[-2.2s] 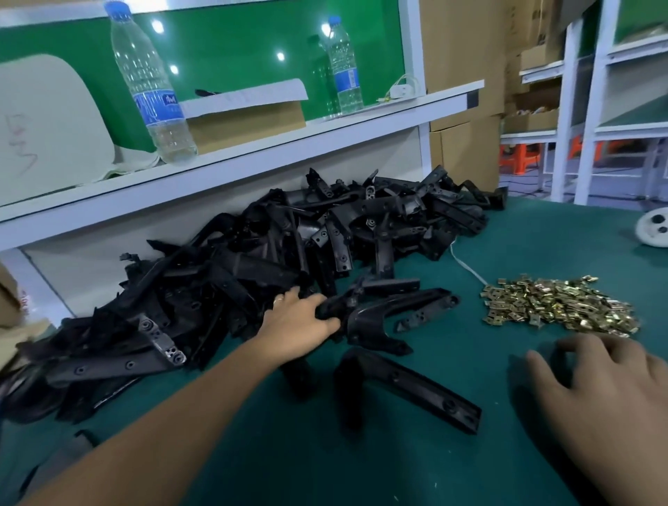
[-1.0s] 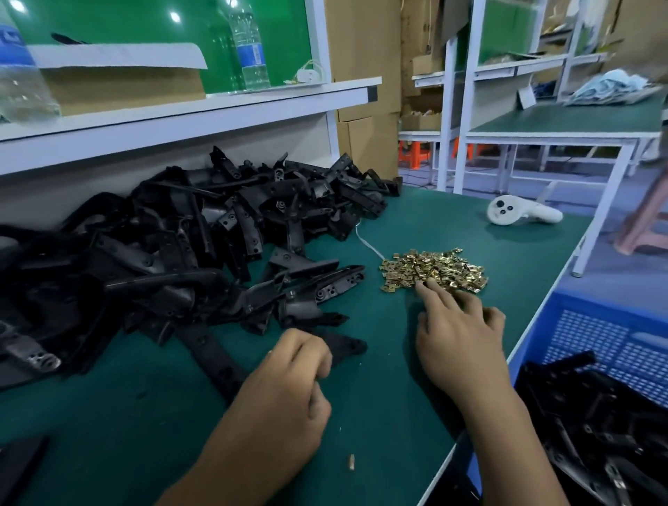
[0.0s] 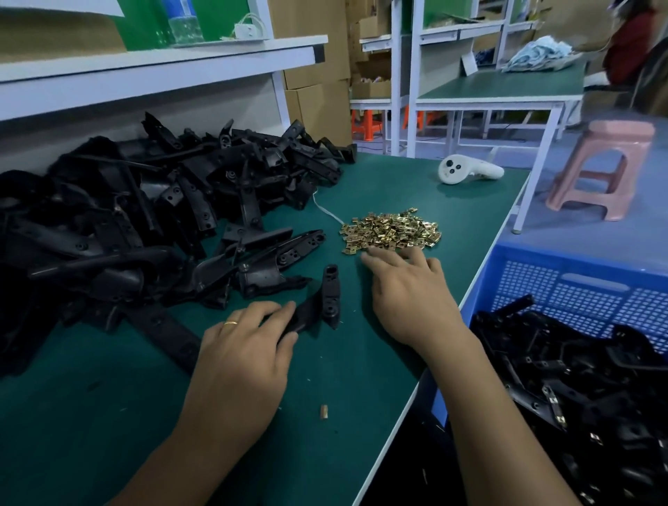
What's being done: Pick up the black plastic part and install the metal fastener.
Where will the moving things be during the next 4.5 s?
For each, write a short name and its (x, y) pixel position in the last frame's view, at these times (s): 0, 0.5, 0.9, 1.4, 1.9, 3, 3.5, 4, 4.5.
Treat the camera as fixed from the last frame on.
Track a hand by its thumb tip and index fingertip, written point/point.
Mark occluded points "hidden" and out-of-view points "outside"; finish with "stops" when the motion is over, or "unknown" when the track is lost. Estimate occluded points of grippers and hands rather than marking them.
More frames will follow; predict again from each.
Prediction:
brass clip fastener: hidden (388, 272) (379, 274) (365, 276) (350, 278) (349, 286) (350, 286) (342, 287) (325, 279)
left hand: (291, 329)/(290, 301) (287, 339)/(309, 302) (288, 341)/(310, 303) (288, 339)/(311, 303) (293, 342)/(316, 305) (291, 341)/(317, 305) (287, 345)/(318, 309) (283, 345)/(321, 315) (278, 336)/(301, 301)
right hand: (379, 273)/(364, 248) (381, 275)/(369, 272) (379, 278)/(378, 274) (378, 272)/(375, 262) (358, 272)/(358, 283) (361, 284)/(360, 291) (360, 284)/(358, 291) (353, 283)/(364, 276) (371, 266)/(372, 261)

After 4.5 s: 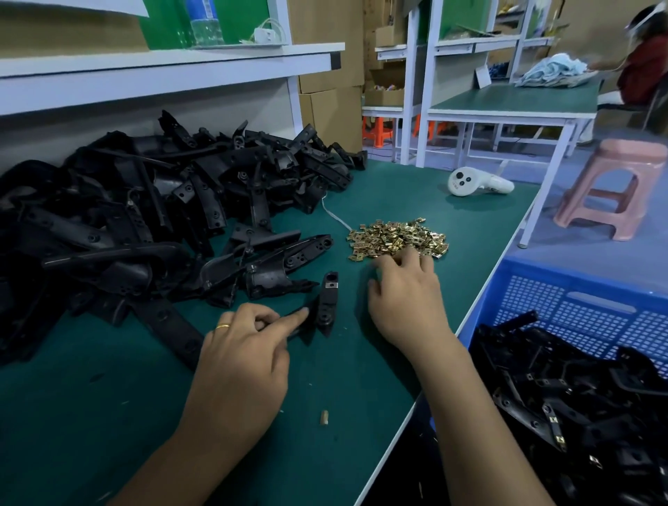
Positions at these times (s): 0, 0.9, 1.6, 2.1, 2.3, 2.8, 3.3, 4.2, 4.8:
black plastic part: (322, 307) (320, 305) (320, 308) (321, 306) (322, 307) (322, 307) (321, 307) (315, 324) (315, 331)
brass clip fastener: (331, 285) (330, 284) (331, 284) (330, 284) (331, 284) (331, 284) (329, 283) (340, 297) (348, 307)
brass clip fastener: hidden hidden (363, 294) (349, 304) (342, 308) (341, 308) (338, 309) (336, 323) (327, 328)
left hand: (281, 338)/(306, 305) (281, 337)/(302, 301) (279, 341)/(302, 307) (278, 341)/(302, 308) (277, 343)/(302, 309) (278, 339)/(303, 307) (276, 343)/(301, 309) (267, 349)/(310, 333) (265, 354)/(302, 350)
right hand: (377, 273)/(378, 269) (357, 305)/(359, 294) (369, 294)/(371, 294) (355, 311)/(359, 306) (341, 315)/(352, 310) (346, 314)/(357, 309) (339, 320)/(351, 314) (339, 332)/(323, 296) (327, 338)/(328, 316)

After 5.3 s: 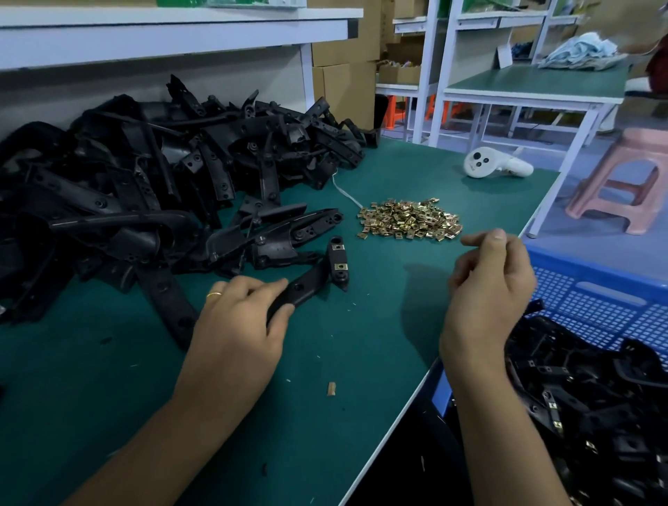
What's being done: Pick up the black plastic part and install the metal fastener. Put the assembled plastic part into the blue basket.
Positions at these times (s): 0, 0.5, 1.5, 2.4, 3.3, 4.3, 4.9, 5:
black plastic part: (289, 238) (289, 238) (313, 296) (300, 264) (354, 304) (348, 287) stops
brass clip fastener: hidden hidden hidden hidden (400, 247) (366, 265) stops
left hand: (286, 304)/(280, 280) (300, 321)/(315, 305) (322, 308)/(314, 287) (276, 260)/(299, 272) (320, 306)/(354, 273) (321, 310)/(338, 279) stops
right hand: (501, 236)/(468, 246) (294, 263)/(301, 278) (412, 262)/(400, 245) (373, 270)/(370, 270) (400, 254)/(400, 240) (376, 266)/(375, 269) (382, 270)/(373, 268) (382, 279)/(372, 268)

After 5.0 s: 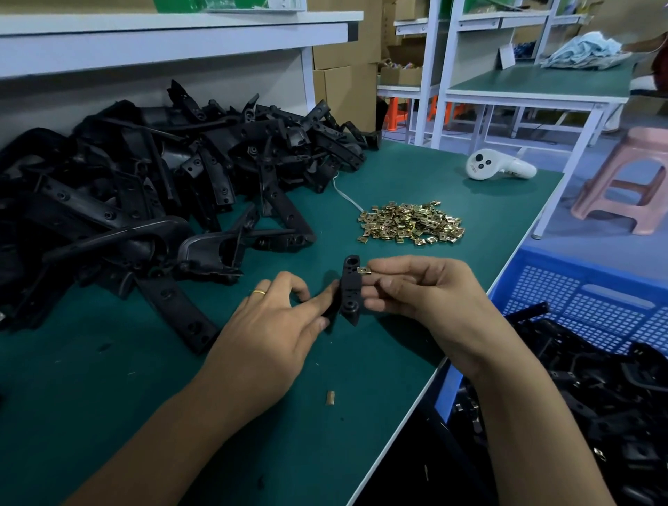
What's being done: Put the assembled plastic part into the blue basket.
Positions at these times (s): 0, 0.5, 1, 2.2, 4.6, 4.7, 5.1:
brass clip fastener: (363, 270) (358, 267) (350, 268) (342, 264) hidden hidden hidden
brass clip fastener: hidden hidden (408, 268) (383, 248) hidden hidden hidden
left hand: (319, 314)/(336, 287) (318, 316)/(335, 288) (319, 312)/(332, 280) (317, 310)/(317, 275) unknown
right hand: (382, 285)/(372, 274) (386, 306)/(360, 269) (434, 275)/(410, 250) (390, 259)/(387, 247) (286, 250)/(307, 291) (351, 241)/(362, 266) (413, 255)/(426, 226)

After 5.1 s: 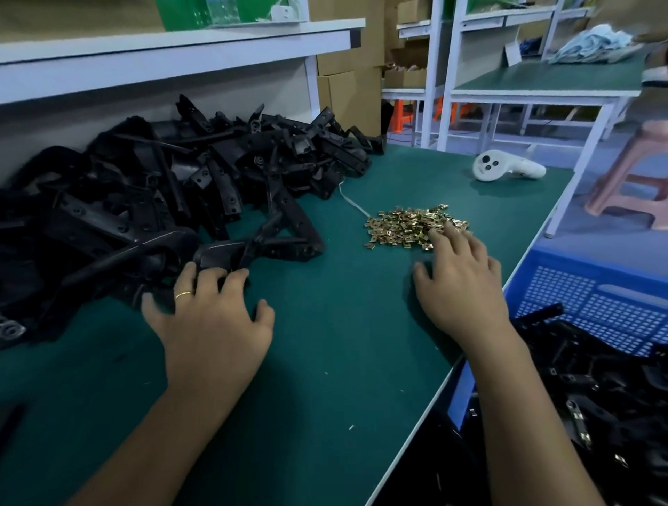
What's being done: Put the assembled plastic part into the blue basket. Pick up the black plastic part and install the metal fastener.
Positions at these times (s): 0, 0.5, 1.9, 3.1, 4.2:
black plastic part: (221, 257) (291, 297) (328, 347) (337, 289) (349, 296)
brass clip fastener: hidden (408, 272) (408, 273) (392, 276) (367, 276)
left hand: (259, 306)/(240, 278) (298, 307)/(291, 277) (320, 311)/(331, 284) (323, 314)/(333, 282) (323, 317)/(345, 272)
right hand: (420, 260)/(433, 231) (431, 270)/(423, 253) (415, 265)/(428, 263) (392, 254)/(396, 269) (374, 273)/(376, 279)

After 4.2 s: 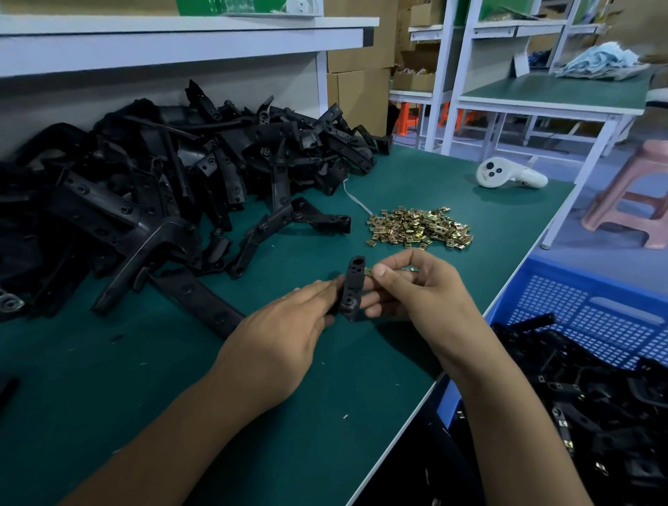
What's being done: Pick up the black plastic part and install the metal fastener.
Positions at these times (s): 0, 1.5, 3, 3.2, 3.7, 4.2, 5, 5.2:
brass clip fastener: (368, 271) (346, 262) stops
brass clip fastener: hidden (408, 272) (360, 288) (357, 287) (355, 286) (354, 285) (354, 283) (349, 284)
left hand: (323, 309)/(347, 267) (317, 304)/(327, 276) (316, 306)/(328, 277) (315, 307)/(329, 279) (310, 306)/(333, 286) (309, 305)/(326, 274) stops
right hand: (376, 268)/(378, 274) (450, 254)/(440, 251) (370, 288)/(364, 289) (367, 288)/(361, 289) (367, 285)/(363, 286) (366, 286)/(361, 281) (363, 287)/(360, 286) (360, 288)/(356, 287)

